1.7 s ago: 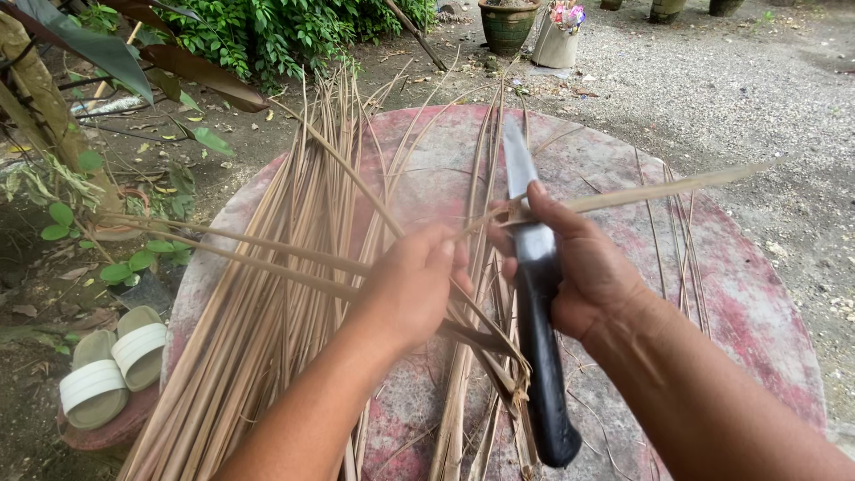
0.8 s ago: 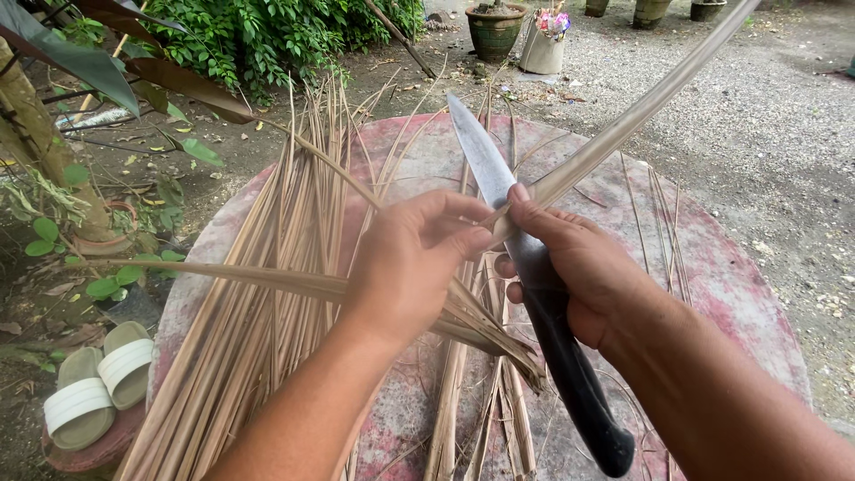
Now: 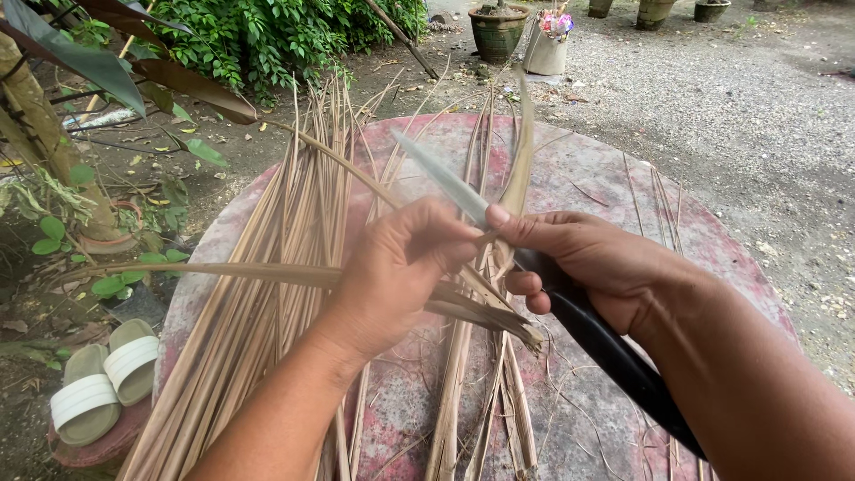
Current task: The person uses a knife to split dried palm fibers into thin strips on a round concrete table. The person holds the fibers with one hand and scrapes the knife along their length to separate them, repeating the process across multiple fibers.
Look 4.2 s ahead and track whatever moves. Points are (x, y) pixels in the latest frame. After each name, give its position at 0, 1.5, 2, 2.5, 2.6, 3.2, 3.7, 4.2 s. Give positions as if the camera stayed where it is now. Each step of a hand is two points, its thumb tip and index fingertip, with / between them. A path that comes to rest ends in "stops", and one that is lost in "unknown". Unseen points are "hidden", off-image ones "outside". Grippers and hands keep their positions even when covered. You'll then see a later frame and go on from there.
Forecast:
black-handled kitchen knife: (550, 283) (494, 376) (558, 376) (526, 379) (523, 381) (500, 403) (513, 389) (477, 426)
long dried palm leaflet: (514, 194) (497, 211) (503, 276) (571, 255) (567, 262) (517, 253) (555, 251) (518, 242)
small bunch of dried palm leaflets: (321, 277) (251, 337) (229, 358) (245, 358) (240, 359) (231, 362) (273, 277) (324, 299)
left hand: (480, 244)/(479, 252) (473, 317)/(462, 317) (413, 433)/(429, 395) (442, 430)/(461, 424) (422, 406)/(432, 425) (282, 315)/(297, 323) (315, 337)/(276, 302) outside/(287, 442)
right hand: (500, 213)/(484, 249) (461, 302)/(448, 309) (504, 319)/(501, 324) (477, 318)/(479, 341) (476, 328)/(479, 349) (447, 357)/(452, 366) (469, 331)/(472, 347) (422, 380)/(435, 382)

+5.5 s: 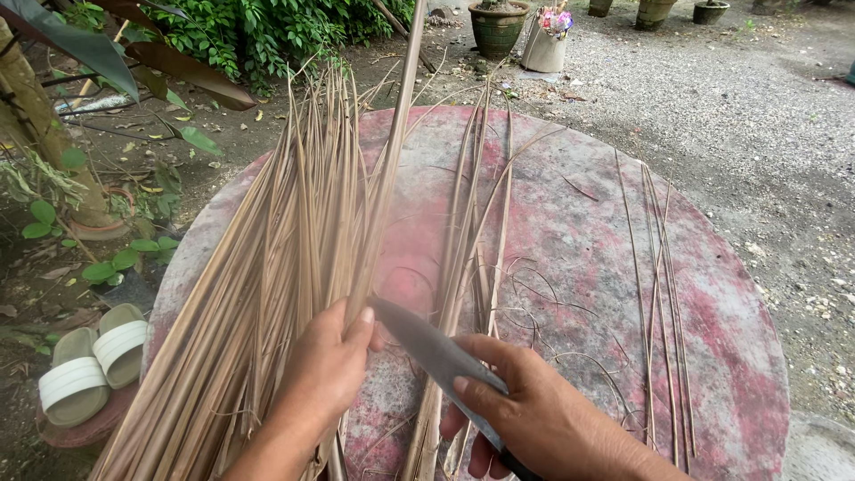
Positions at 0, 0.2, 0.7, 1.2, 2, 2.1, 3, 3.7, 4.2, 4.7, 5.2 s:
black-handled kitchen knife: (488, 421) (490, 423) (489, 429) (480, 436) (574, 340) (587, 324) (547, 337) (625, 300) (624, 292) (610, 283) (655, 182)
long dried palm leaflet: (378, 227) (385, 234) (416, 230) (429, 237) (528, 256) (535, 251) (510, 229) (559, 233) (554, 228) (557, 191) (548, 190)
left hand: (367, 314)/(376, 337) (367, 320)/(372, 340) (367, 328)/(367, 347) (366, 331)/(361, 343) (409, 404)/(411, 420) (402, 414)/(398, 435) (479, 296)/(482, 292) (455, 379)/(458, 377) (495, 329)/(479, 317) (546, 231)/(536, 231) (548, 216)/(539, 214)
right hand: (453, 384)/(444, 361) (453, 379)/(435, 351) (456, 392)/(436, 343) (449, 401)/(437, 361) (532, 280)/(529, 264) (548, 264)/(546, 251) (499, 265)/(495, 263) (582, 233)/(573, 226) (583, 223)/(584, 213) (559, 211)/(548, 214) (615, 119)/(606, 121)

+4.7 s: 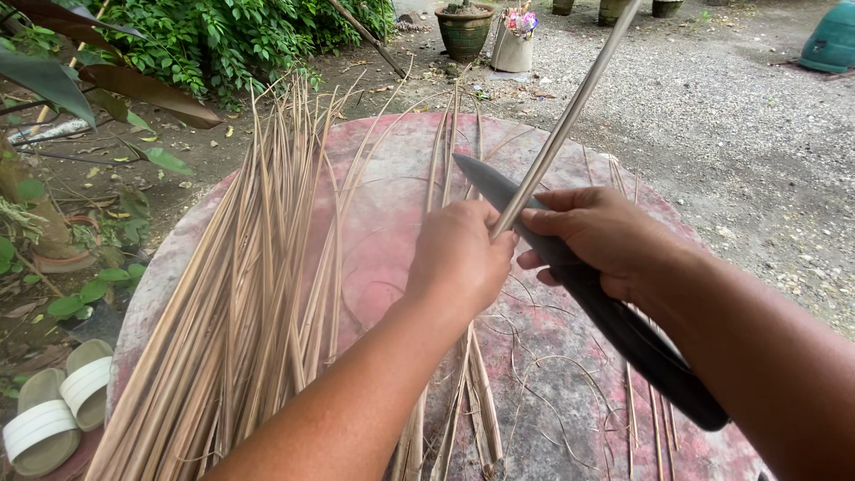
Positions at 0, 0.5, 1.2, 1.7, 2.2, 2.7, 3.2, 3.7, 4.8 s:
black-handled kitchen knife: (583, 283) (621, 178) (646, 136) (615, 167) (635, 187) (657, 158) (573, 171) (564, 163) (580, 125)
long dried palm leaflet: (524, 194) (515, 193) (509, 208) (515, 190) (518, 220) (517, 244) (481, 227) (455, 232) (474, 214)
left hand: (514, 235)/(505, 236) (514, 221)/(505, 219) (504, 244)/(492, 223) (545, 158)/(534, 150) (526, 230)/(518, 222) (519, 264)/(509, 243) (534, 170)/(522, 163) (485, 194)/(477, 184) (517, 149)/(507, 155)
right hand: (527, 214)/(518, 216) (577, 117)/(570, 119) (600, 70)/(591, 78) (571, 105)/(566, 101) (592, 130)/(583, 127) (620, 100)/(613, 106) (546, 117)/(540, 116) (523, 114)/(519, 111) (548, 81)/(542, 83)

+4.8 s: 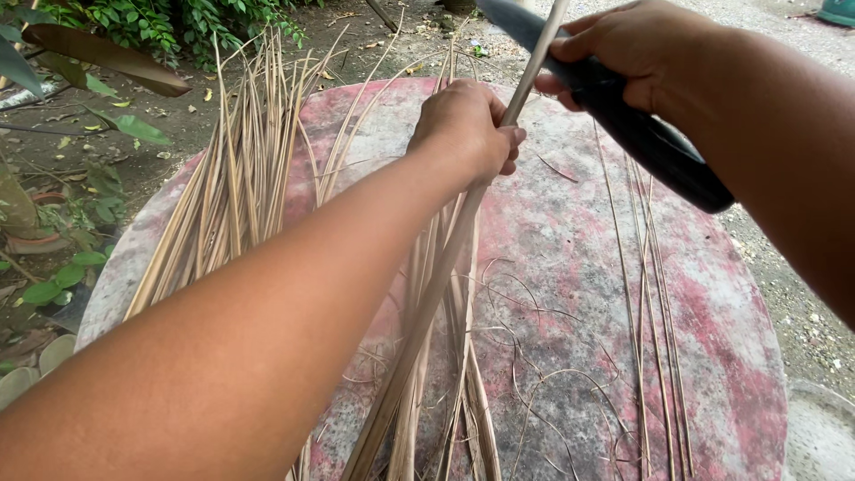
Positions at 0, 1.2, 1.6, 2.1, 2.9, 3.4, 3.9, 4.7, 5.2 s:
black-handled kitchen knife: (601, 96) (564, 208) (585, 186) (598, 180) (606, 169) (606, 167) (650, 134) (737, 150) (684, 176)
long dried palm leaflet: (468, 214) (473, 261) (469, 266) (482, 274) (479, 272) (477, 263) (471, 268) (446, 285) (399, 292)
left hand: (523, 136)/(510, 142) (511, 223)/(492, 220) (499, 236)/(493, 234) (499, 260)/(493, 257) (493, 271)/(482, 263) (501, 248)/(498, 250) (490, 262)/(483, 266) (465, 283)/(463, 276) (427, 275)/(422, 270)
right hand: (563, 36)/(554, 39) (532, 161)/(527, 158) (558, 143)/(556, 145) (576, 135)/(574, 141) (586, 127)/(582, 131) (584, 123)/(578, 125) (637, 95)/(634, 106) (711, 100)/(710, 112) (714, 112)/(720, 120)

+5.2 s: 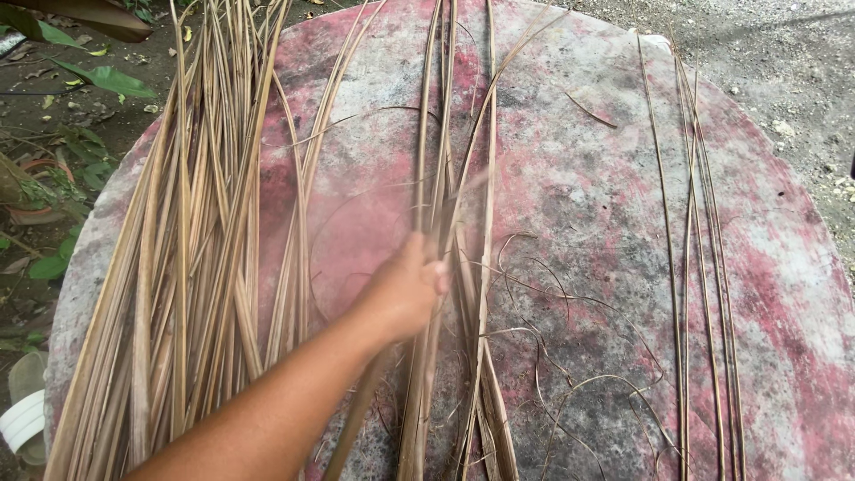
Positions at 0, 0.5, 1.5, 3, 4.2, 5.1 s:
black-handled kitchen knife: (749, 133) (677, 171) (468, 386) (629, 168) (457, 444) (493, 407)
long dried palm leaflet: (414, 287) (454, 243) (453, 286) (419, 261) (338, 404) (36, 429)
thin palm midrib strip: hidden hidden hidden hidden (394, 297) (491, 305)
left hand: (444, 268)/(439, 260) (487, 238)/(475, 241) (424, 331)/(450, 338) outside (364, 466)/(362, 371) (28, 442)/(95, 416)
right hand: (794, 50)/(799, 59) (655, 126)/(659, 146) (427, 317)/(428, 335) (590, 47)/(575, 79) (384, 363)/(389, 365) (459, 319)/(467, 315)

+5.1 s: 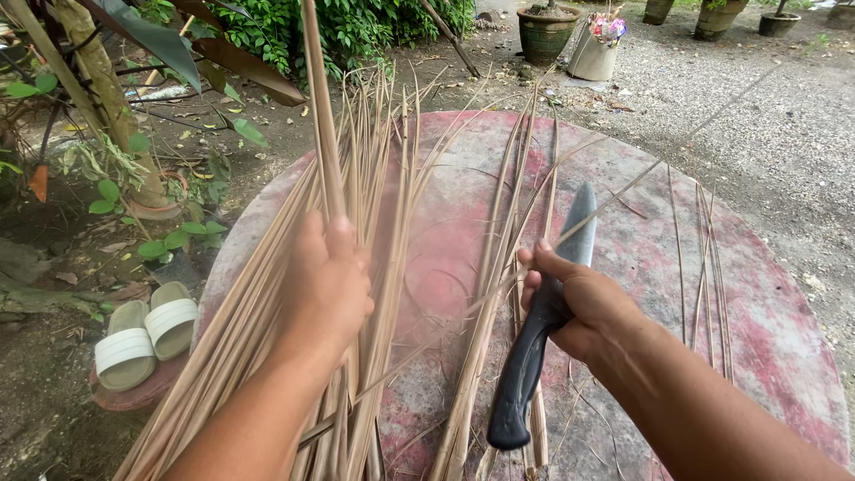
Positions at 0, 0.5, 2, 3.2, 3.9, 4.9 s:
black-handled kitchen knife: (545, 314) (447, 398) (468, 388) (467, 359) (564, 348) (550, 352)
long dried palm leaflet: (337, 220) (377, 217) (434, 279) (402, 295) (343, 282) (365, 302)
thin palm midrib strip: (554, 244) (407, 251) (485, 240) (499, 240) (603, 238) (575, 227)
left hand: (341, 220)/(351, 230) (389, 225)/(396, 241) (439, 358)/(413, 320) (400, 309)/(392, 308) (332, 320)/(325, 324) (304, 437)/(298, 402)
right hand: (536, 243)/(534, 258) (400, 341)/(412, 351) (455, 330)/(448, 350) (442, 298)/(433, 313) (566, 283)/(557, 292) (531, 285)/(527, 304)

